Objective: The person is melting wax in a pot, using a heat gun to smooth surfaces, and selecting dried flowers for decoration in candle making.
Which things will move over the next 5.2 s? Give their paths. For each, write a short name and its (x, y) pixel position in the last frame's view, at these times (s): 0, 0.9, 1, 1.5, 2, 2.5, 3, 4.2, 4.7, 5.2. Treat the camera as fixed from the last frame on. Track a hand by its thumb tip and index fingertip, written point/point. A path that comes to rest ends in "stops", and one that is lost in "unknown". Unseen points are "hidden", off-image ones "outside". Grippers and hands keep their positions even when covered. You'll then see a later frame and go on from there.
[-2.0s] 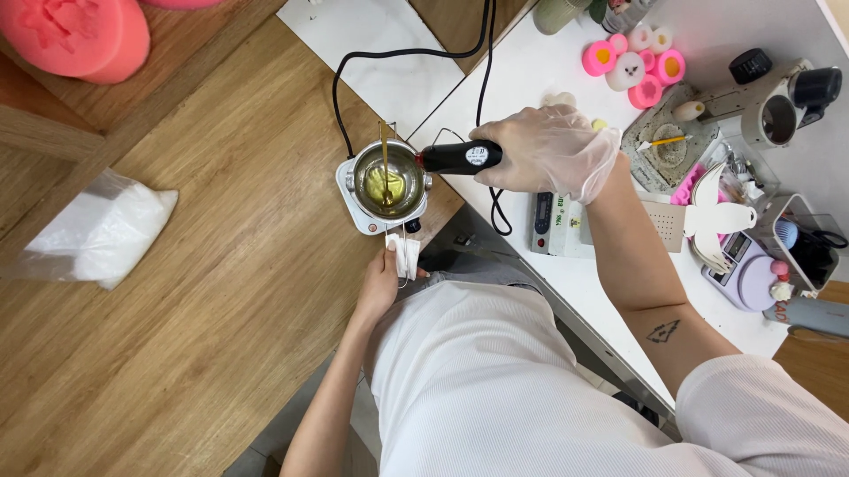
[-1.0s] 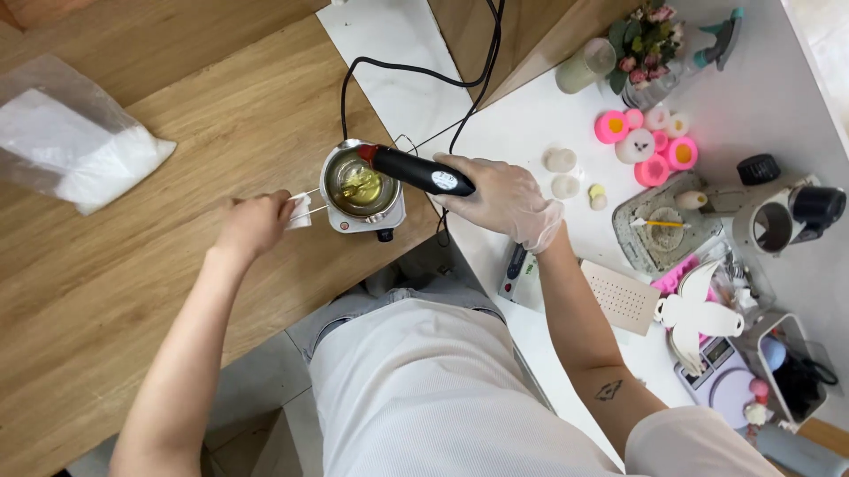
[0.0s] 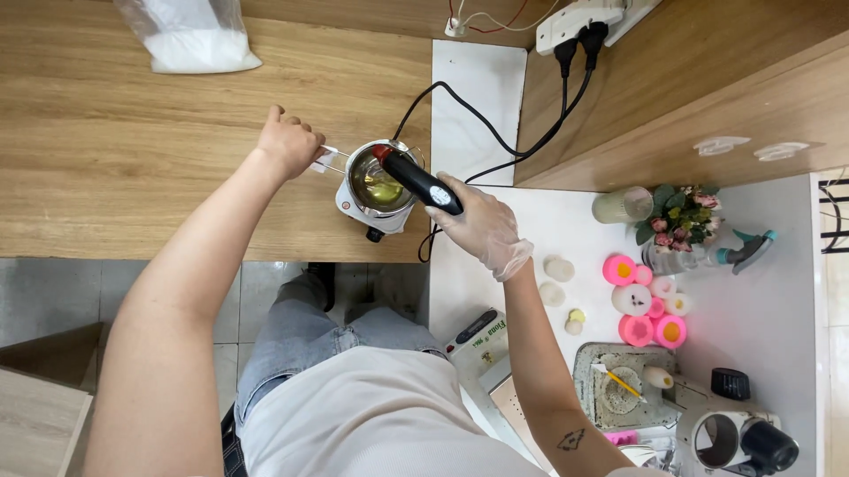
black heat gun with red nozzle: (419, 182) (415, 189) (414, 188) (414, 188) (414, 189) (420, 178) (420, 185) (479, 231) (510, 212) (519, 237)
steel melting pot with wire handle: (382, 180) (387, 175) (386, 176) (388, 175) (393, 169) (393, 168) (402, 168) (402, 188) (400, 195) (416, 192)
folded white tissue: (322, 159) (330, 159) (329, 159) (329, 158) (326, 156) (324, 154) (328, 155) (327, 231) (360, 275) (372, 274)
left hand: (323, 151)/(313, 149) (328, 150)/(315, 149) (328, 150)/(315, 149) (330, 149)/(315, 147) (327, 147)/(314, 147) (325, 146)/(313, 145) (327, 148)/(315, 147) (325, 218)/(316, 226) (354, 263)/(352, 271) (366, 260)/(361, 269)
right hand: (428, 213)/(440, 176) (428, 215)/(433, 180) (427, 213)/(433, 179) (426, 214)/(432, 179) (425, 216)/(431, 180) (427, 208)/(440, 172) (430, 213)/(437, 179) (501, 258)/(502, 220) (537, 238)/(521, 232) (533, 266)/(522, 246)

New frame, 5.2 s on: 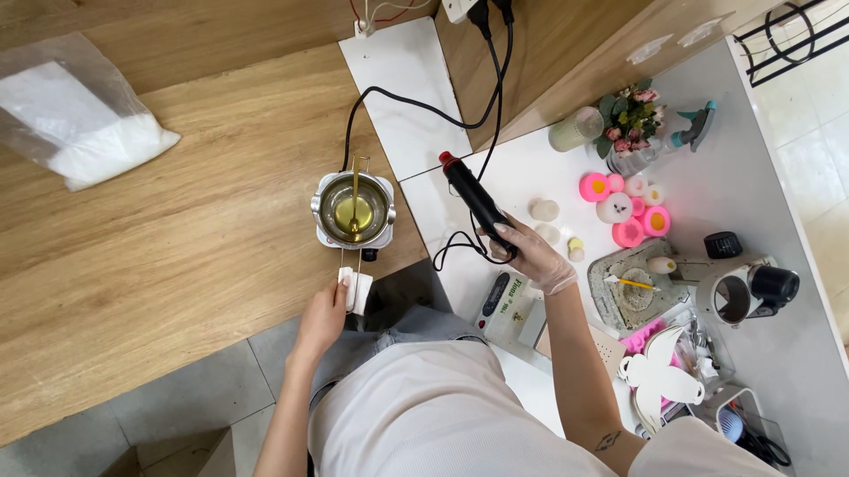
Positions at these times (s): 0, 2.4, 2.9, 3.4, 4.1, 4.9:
folded white tissue: (356, 290) outside outside hidden outside outside
left hand: (344, 280)/(344, 288) outside unknown
right hand: (498, 228)/(482, 212) (144, 33)/outside unknown

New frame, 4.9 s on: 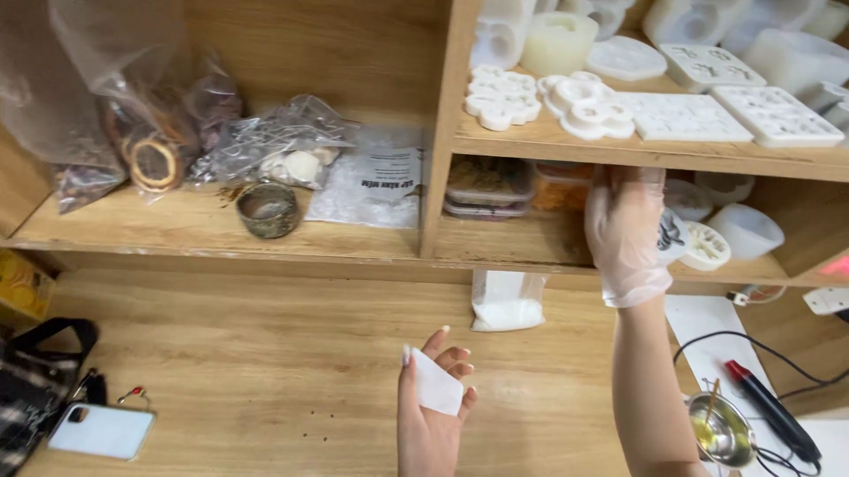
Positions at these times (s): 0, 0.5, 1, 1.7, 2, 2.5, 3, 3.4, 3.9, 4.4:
folded white tissue: (436, 383) (450, 401) (431, 403) (459, 397) (459, 395) (452, 392) (448, 401) (456, 405) stops
clear box of teal dried flowers: (604, 170) hidden hidden hidden hidden (528, 189) (528, 189) hidden hidden hidden
clear box of blue and cream dried flowers: (488, 180) (483, 191) (481, 219) (469, 270) (467, 276) (475, 271) (481, 260) (483, 232) (508, 197) (513, 189)
left hand: (409, 354)/(446, 333) (417, 368)/(433, 343) (436, 393)/(416, 358) (439, 387)/(449, 355) (457, 401)/(445, 360) (466, 397)/(439, 359) (456, 398)/(442, 363) (466, 402)/(458, 368) stops
right hand: (605, 185)/(627, 149) (499, 214)/(504, 198) (507, 266)/(513, 251) (516, 356)/(507, 344) (522, 364)/(504, 352) (521, 356)/(520, 347) (530, 340)/(533, 334) (532, 275)/(543, 262) (541, 205)/(560, 183) (545, 197)/(565, 174)

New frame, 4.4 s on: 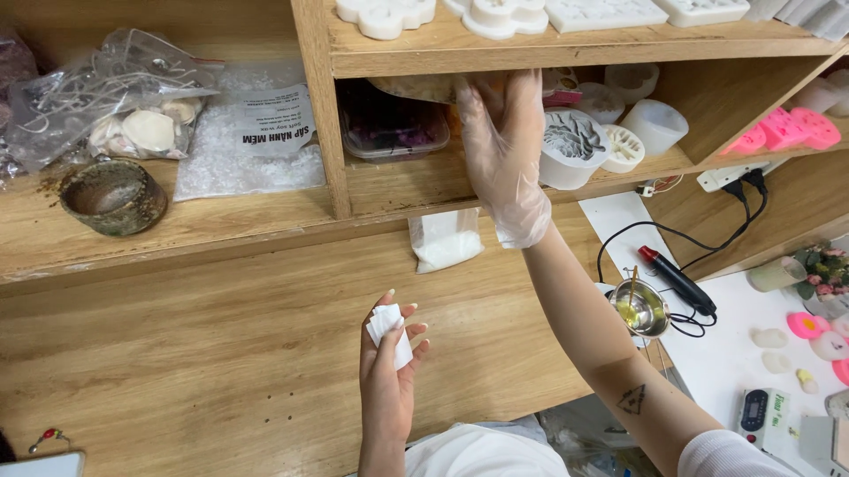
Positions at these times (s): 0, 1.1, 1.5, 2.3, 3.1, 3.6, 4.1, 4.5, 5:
folded white tissue: (389, 333) (391, 341) (396, 340) (401, 341) (387, 353) (395, 353) (345, 295) (390, 151) (379, 150)
clear box of blue and cream dried flowers: (427, 87) (421, 91) (402, 100) (376, 105) (376, 105) (368, 124) (500, 210) (501, 218) (490, 213)
clear box of purple dried flowers: (394, 126) (394, 126) (394, 126) (394, 126) (394, 126) (394, 126) (394, 126) (394, 126) (390, 100)
left hand: (395, 326)/(389, 296) (397, 329)/(393, 302) (401, 328)/(399, 301) (398, 341)/(373, 307) (389, 340)/(392, 317) (389, 341)/(391, 316) (363, 267)/(372, 256) (393, 106)/(401, 130) (367, 114)/(379, 124)
right hand: (463, 94)/(484, 63) (446, 99)/(448, 82) (424, 125)/(425, 112) (437, 92)/(528, 36) (502, 107)/(534, 103) (395, 141)/(400, 121) (550, 268)/(569, 250) (567, 278)/(575, 257) (547, 281)/(550, 260)

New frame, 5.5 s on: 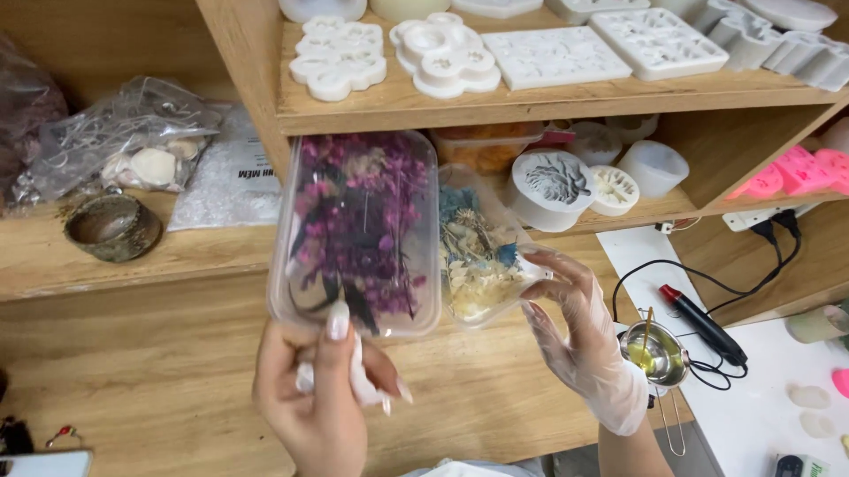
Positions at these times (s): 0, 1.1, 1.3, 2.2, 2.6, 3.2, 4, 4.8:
folded white tissue: (350, 379) outside outside (532, 420) (581, 410) (609, 393) (621, 405) (557, 377)
clear box of blue and cream dried flowers: (480, 248) (385, 209) (385, 209) hidden hidden hidden hidden hidden
clear box of purple dried flowers: (358, 232) (421, 363) (472, 367) (616, 436) (674, 424) (740, 416) (736, 421) (673, 392)
left hand: (340, 319)/(341, 344) outside/(404, 466) (449, 475)/(452, 470) (535, 430)/(528, 386) (579, 394)/(579, 373) (612, 390)/(589, 353) (626, 420)/(598, 363) (572, 387)/(570, 358)
right hand: (526, 308)/(530, 293) (492, 330)/(474, 275) (512, 339)/(497, 312) (653, 426)/(633, 398) (696, 421)/(676, 394) (735, 399)/(699, 379) (724, 405)/(688, 391) (676, 372)/(641, 349)

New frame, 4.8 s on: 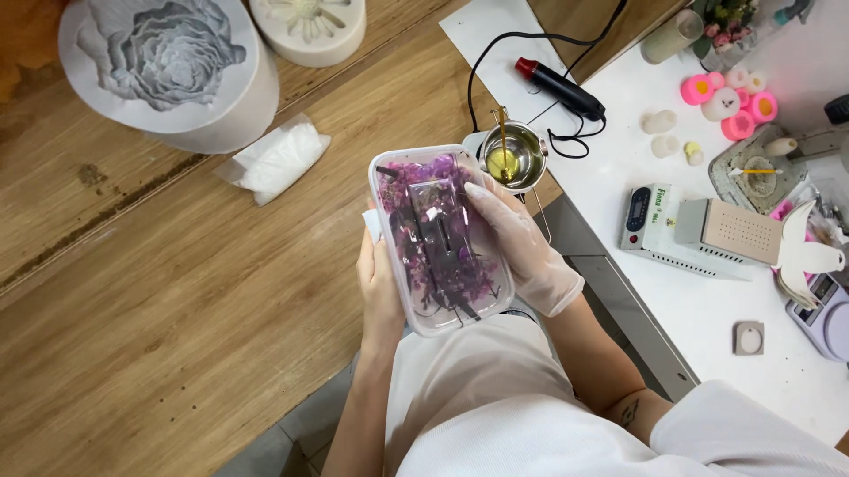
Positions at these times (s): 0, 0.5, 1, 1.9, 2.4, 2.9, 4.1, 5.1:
folded white tissue: (371, 227) (377, 235) (379, 239) (416, 249) (417, 254) (424, 260) (417, 265) (376, 263)
clear box of purple dried flowers: (440, 238) (431, 226) (427, 236) (453, 258) (454, 261) (460, 269) (454, 273) (416, 264)
left hand: (387, 233)/(385, 197) (362, 224)/(410, 201) (349, 232)/(405, 208) (415, 239)/(449, 226) (419, 244)/(452, 234) (427, 246)/(461, 240) (420, 252)/(460, 243) (373, 260)/(415, 233)
right hand: (472, 187)/(440, 166) (462, 184)/(443, 161) (453, 191)/(439, 173) (409, 199)/(429, 187) (417, 203)/(436, 189) (439, 204)/(448, 199) (434, 206)/(451, 204) (401, 175)/(443, 188)

